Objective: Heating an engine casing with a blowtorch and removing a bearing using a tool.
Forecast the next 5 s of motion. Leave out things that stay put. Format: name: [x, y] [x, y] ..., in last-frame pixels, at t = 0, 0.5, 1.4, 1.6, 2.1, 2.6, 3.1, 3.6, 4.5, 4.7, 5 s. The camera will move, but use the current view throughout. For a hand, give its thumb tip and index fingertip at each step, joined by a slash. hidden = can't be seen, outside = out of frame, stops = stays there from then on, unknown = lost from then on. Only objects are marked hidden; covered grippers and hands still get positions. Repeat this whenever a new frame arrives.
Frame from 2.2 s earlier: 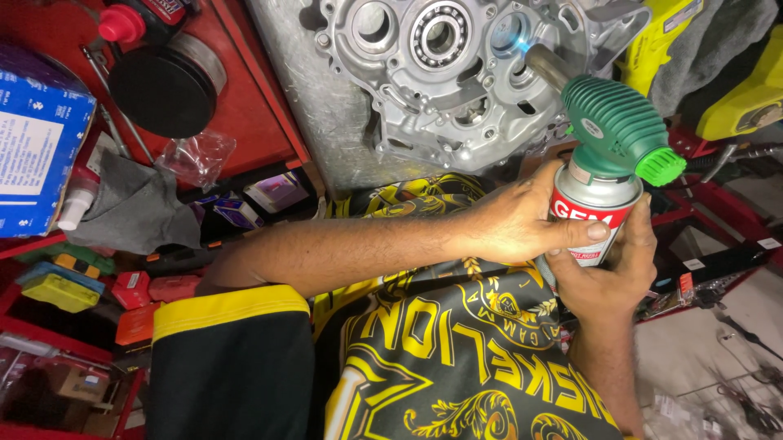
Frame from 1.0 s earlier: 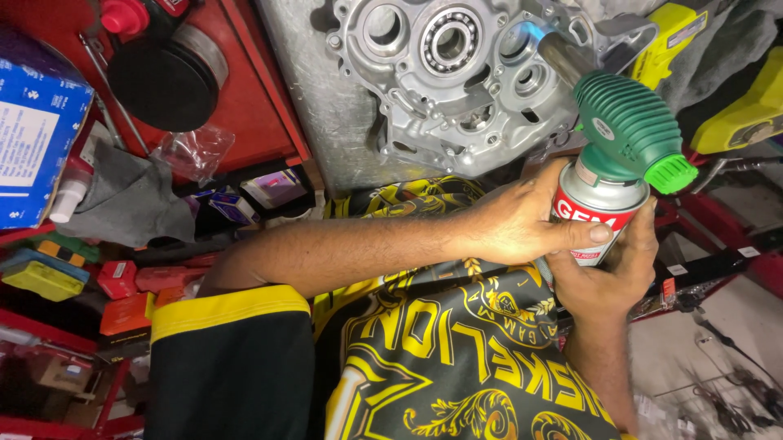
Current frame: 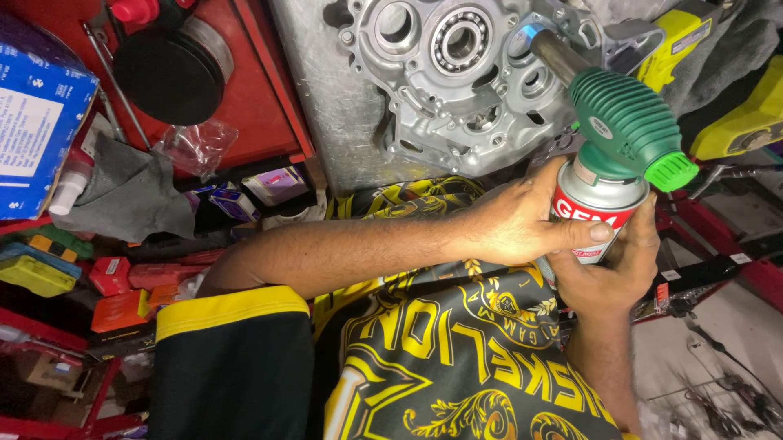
left hand: [598, 234]/[579, 177] [597, 234]/[575, 183] [597, 241]/[579, 187] [596, 242]/[577, 192] [601, 245]/[581, 190] [604, 243]/[581, 192] [607, 241]/[589, 187] [614, 237]/[595, 176] [610, 233]/[595, 164] [609, 233]/[591, 176] [605, 233]/[587, 174]
right hand: [551, 235]/[649, 204] [553, 241]/[644, 200] [557, 250]/[640, 207] [558, 252]/[640, 211] [559, 254]/[644, 215] [559, 254]/[648, 215] [559, 249]/[654, 216] [560, 243]/[658, 215] [558, 233]/[659, 212] stops

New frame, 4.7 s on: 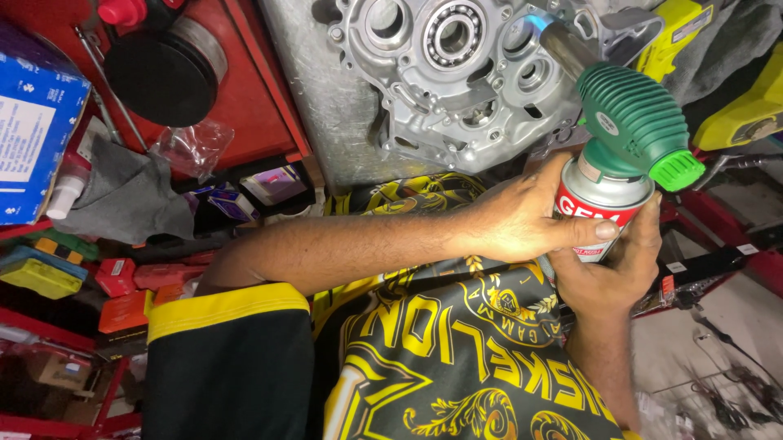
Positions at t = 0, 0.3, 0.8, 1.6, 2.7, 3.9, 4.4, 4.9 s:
green blowtorch with gas canister: [612, 164] [608, 163] [602, 162] [593, 165] [597, 171] [609, 169] [613, 165] [612, 162]
left hand: [604, 231]/[587, 172] [599, 231]/[583, 171] [595, 231]/[577, 168] [588, 235]/[571, 166] [597, 239]/[573, 189] [607, 234]/[586, 174] [604, 231]/[587, 168] [602, 229]/[588, 163]
right hand: [554, 229]/[653, 205] [552, 230]/[650, 203] [550, 231]/[646, 200] [549, 240]/[637, 195] [556, 248]/[641, 207] [557, 243]/[651, 211] [555, 239]/[652, 209] [556, 230]/[653, 205]

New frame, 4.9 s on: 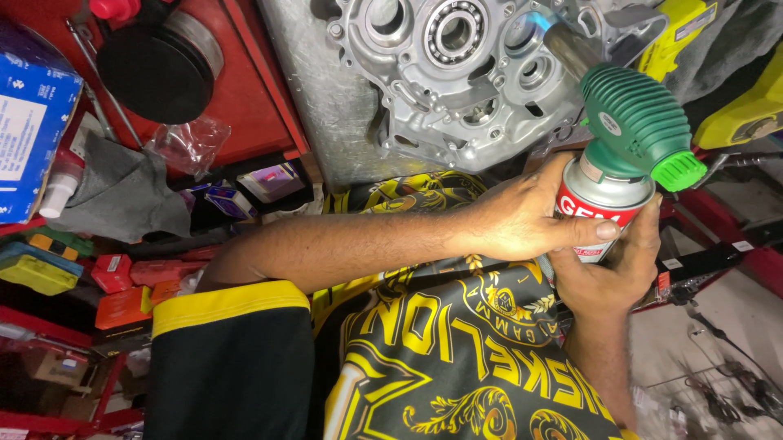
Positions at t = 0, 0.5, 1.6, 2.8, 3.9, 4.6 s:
green blowtorch with gas canister: [614, 164] [610, 160] [600, 160] [595, 172] [604, 175] [613, 167]
left hand: [604, 232]/[589, 164] [601, 227]/[587, 167] [595, 233]/[574, 176] [593, 242]/[569, 186] [600, 241]/[580, 179] [607, 233]/[587, 172]
right hand: [556, 230]/[654, 207] [556, 225]/[651, 200] [551, 234]/[645, 194] [553, 248]/[637, 208] [557, 248]/[646, 211] [560, 240]/[655, 209]

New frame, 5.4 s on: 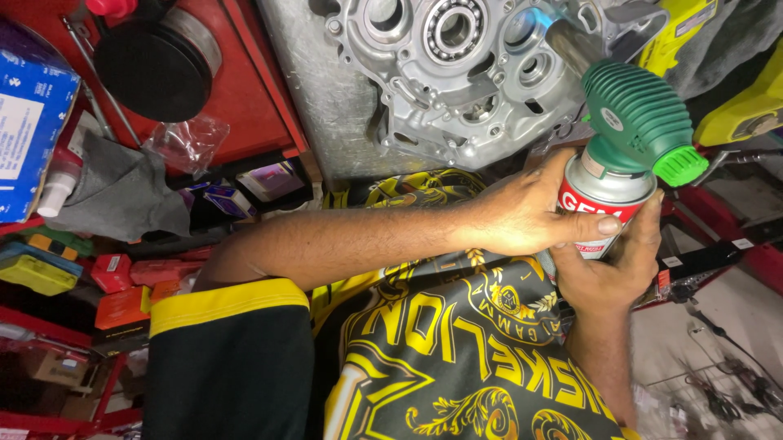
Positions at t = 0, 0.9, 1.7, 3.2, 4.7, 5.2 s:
green blowtorch with gas canister: [615, 159] [610, 158] [601, 160] [598, 167] [610, 169] [613, 163]
left hand: [607, 226]/[588, 164] [600, 226]/[582, 162] [592, 232]/[575, 166] [595, 236]/[575, 180] [603, 232]/[589, 174] [604, 228]/[586, 172]
right hand: [556, 230]/[657, 203] [553, 224]/[650, 199] [549, 234]/[644, 195] [558, 244]/[642, 199] [559, 246]/[651, 208] [558, 239]/[652, 206]

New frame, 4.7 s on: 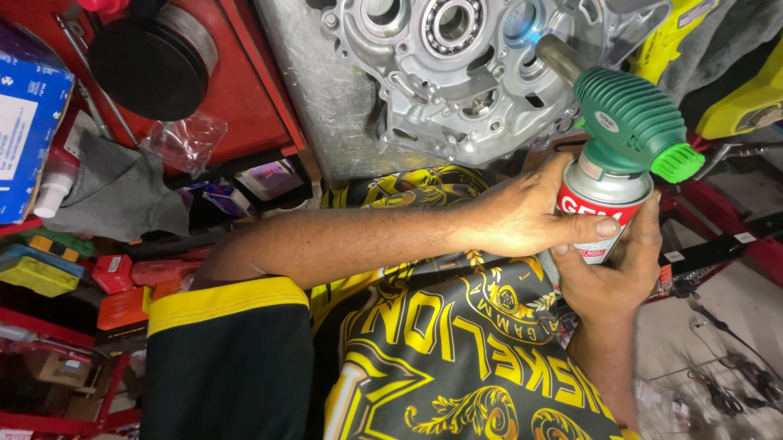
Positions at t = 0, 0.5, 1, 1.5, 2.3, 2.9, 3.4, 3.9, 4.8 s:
green blowtorch with gas canister: [612, 163] [615, 157] [616, 151] [616, 147] [610, 147] [600, 148] [597, 153] [595, 160] [601, 165]
left hand: [605, 227]/[591, 168] [606, 222]/[587, 166] [604, 217]/[592, 143] [602, 215]/[586, 152] [599, 216]/[574, 168] [593, 218]/[570, 169] [592, 226]/[574, 155] [590, 230]/[575, 165] [596, 234]/[580, 169]
right hand: [561, 242]/[654, 202] [560, 234]/[655, 200] [558, 224]/[656, 195] [555, 219]/[653, 190] [551, 221]/[650, 184] [550, 228]/[645, 183] [552, 231]/[643, 186] [553, 237]/[639, 192] [556, 243]/[644, 201]

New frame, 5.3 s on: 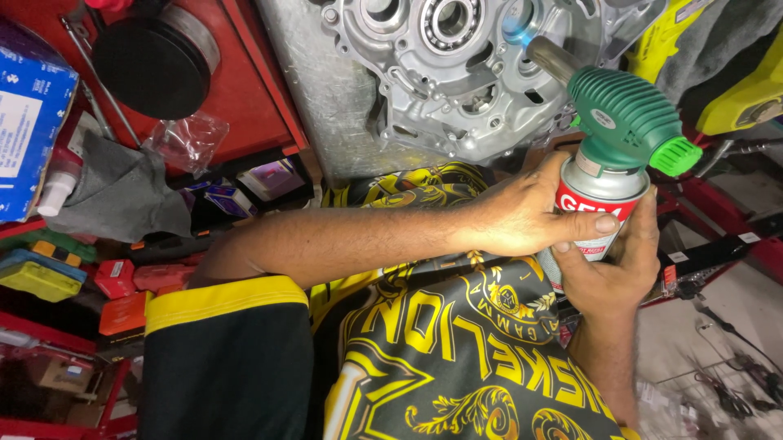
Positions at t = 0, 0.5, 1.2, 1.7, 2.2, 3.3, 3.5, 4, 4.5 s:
green blowtorch with gas canister: [608, 159] [614, 155] [617, 149] [617, 141] [615, 140] [577, 202] [601, 262] [600, 328] [279, 313]
left hand: [602, 224]/[588, 167] [607, 219]/[591, 166] [606, 215]/[591, 159] [601, 209]/[592, 139] [598, 210]/[586, 143] [578, 299]/[556, 206] [594, 329]/[576, 235] [570, 351]/[586, 313] [339, 292]/[293, 302]
right hand: [561, 236]/[651, 195] [562, 235]/[655, 194] [561, 228]/[658, 193] [559, 218]/[656, 181] [555, 216]/[657, 180] [571, 265]/[625, 222] [643, 300]/[722, 295] [623, 363]/[625, 348] [558, 250]/[572, 242]

